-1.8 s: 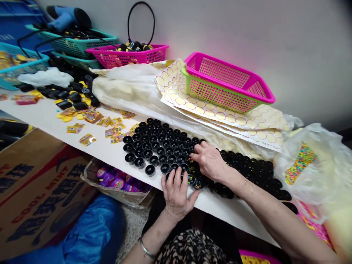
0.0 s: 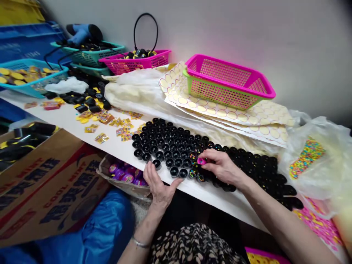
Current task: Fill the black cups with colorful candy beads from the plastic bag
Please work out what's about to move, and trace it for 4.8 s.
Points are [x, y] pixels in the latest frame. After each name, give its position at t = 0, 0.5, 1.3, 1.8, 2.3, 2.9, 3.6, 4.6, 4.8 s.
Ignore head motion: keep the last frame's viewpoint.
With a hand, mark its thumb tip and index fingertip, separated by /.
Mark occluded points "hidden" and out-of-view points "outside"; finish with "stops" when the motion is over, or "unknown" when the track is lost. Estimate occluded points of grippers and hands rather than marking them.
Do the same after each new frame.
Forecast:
small pink scoop cap: [201, 161] [240, 161] [290, 162] [304, 162] [215, 156] [250, 157] [297, 158] [310, 157] [265, 156]
left hand: [182, 178]/[154, 165] [185, 179]/[154, 164] [183, 173]/[160, 157] unknown
right hand: [202, 164]/[198, 163] [193, 162]/[192, 164] [290, 164]/[285, 163] [298, 164]/[300, 161] [218, 161]/[215, 158] [198, 159]/[194, 162] [290, 158]/[292, 154] [308, 157]/[310, 156] [264, 160]/[264, 153]

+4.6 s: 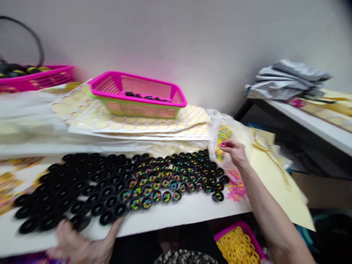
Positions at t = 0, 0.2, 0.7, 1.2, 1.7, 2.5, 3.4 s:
small pink scoop cap: [223, 145] [193, 160] [145, 158] [186, 152] [222, 147] [224, 148] [139, 163]
left hand: [124, 216]/[69, 218] [124, 219]/[68, 229] [125, 220]/[67, 231] [124, 220]/[68, 231] [125, 217]/[71, 224] [125, 217]/[71, 221] [123, 220]/[68, 231]
right hand: [222, 146]/[224, 144] [193, 164]/[192, 157] [145, 160]/[144, 162] [144, 160]/[143, 161] [218, 148]/[218, 145] [221, 149]/[223, 146] [141, 164]/[138, 167]

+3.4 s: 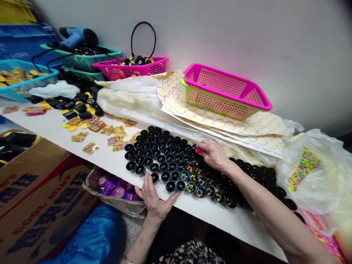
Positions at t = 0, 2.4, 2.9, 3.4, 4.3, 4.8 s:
small pink scoop cap: [199, 150] [328, 185] hidden hidden [218, 157] [291, 171]
right hand: [201, 151]/[197, 153] [337, 183]/[331, 172] unknown

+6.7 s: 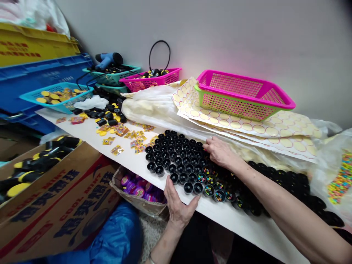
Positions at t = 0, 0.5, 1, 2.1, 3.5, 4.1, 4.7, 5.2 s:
small pink scoop cap: hidden hidden [337, 185] [325, 179] hidden outside [335, 186] [336, 186]
left hand: [196, 194]/[169, 181] [205, 206]/[170, 194] [196, 190]/[170, 176] [198, 189]/[171, 173] [199, 195]/[172, 181] [198, 190]/[171, 173] [205, 192]/[173, 170] [207, 193]/[177, 170]

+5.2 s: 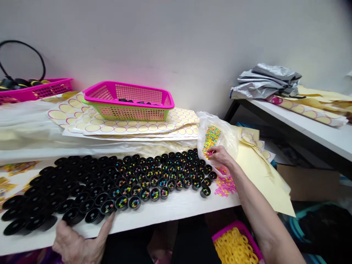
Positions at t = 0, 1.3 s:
small pink scoop cap: [210, 153] [185, 169]
left hand: [115, 217]/[59, 216] [114, 221]/[60, 231]
right hand: [210, 157]/[208, 155] [184, 174]/[185, 164]

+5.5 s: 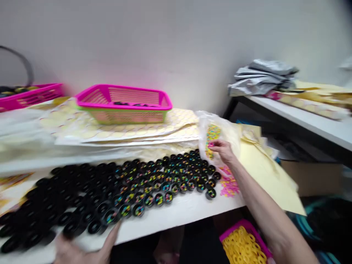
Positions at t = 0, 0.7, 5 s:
small pink scoop cap: [211, 145] [112, 207] [209, 145]
left hand: [122, 220]/[62, 230] [117, 230]/[60, 243] unknown
right hand: [211, 147]/[211, 144] [111, 212]/[110, 213] [208, 147]/[209, 143]

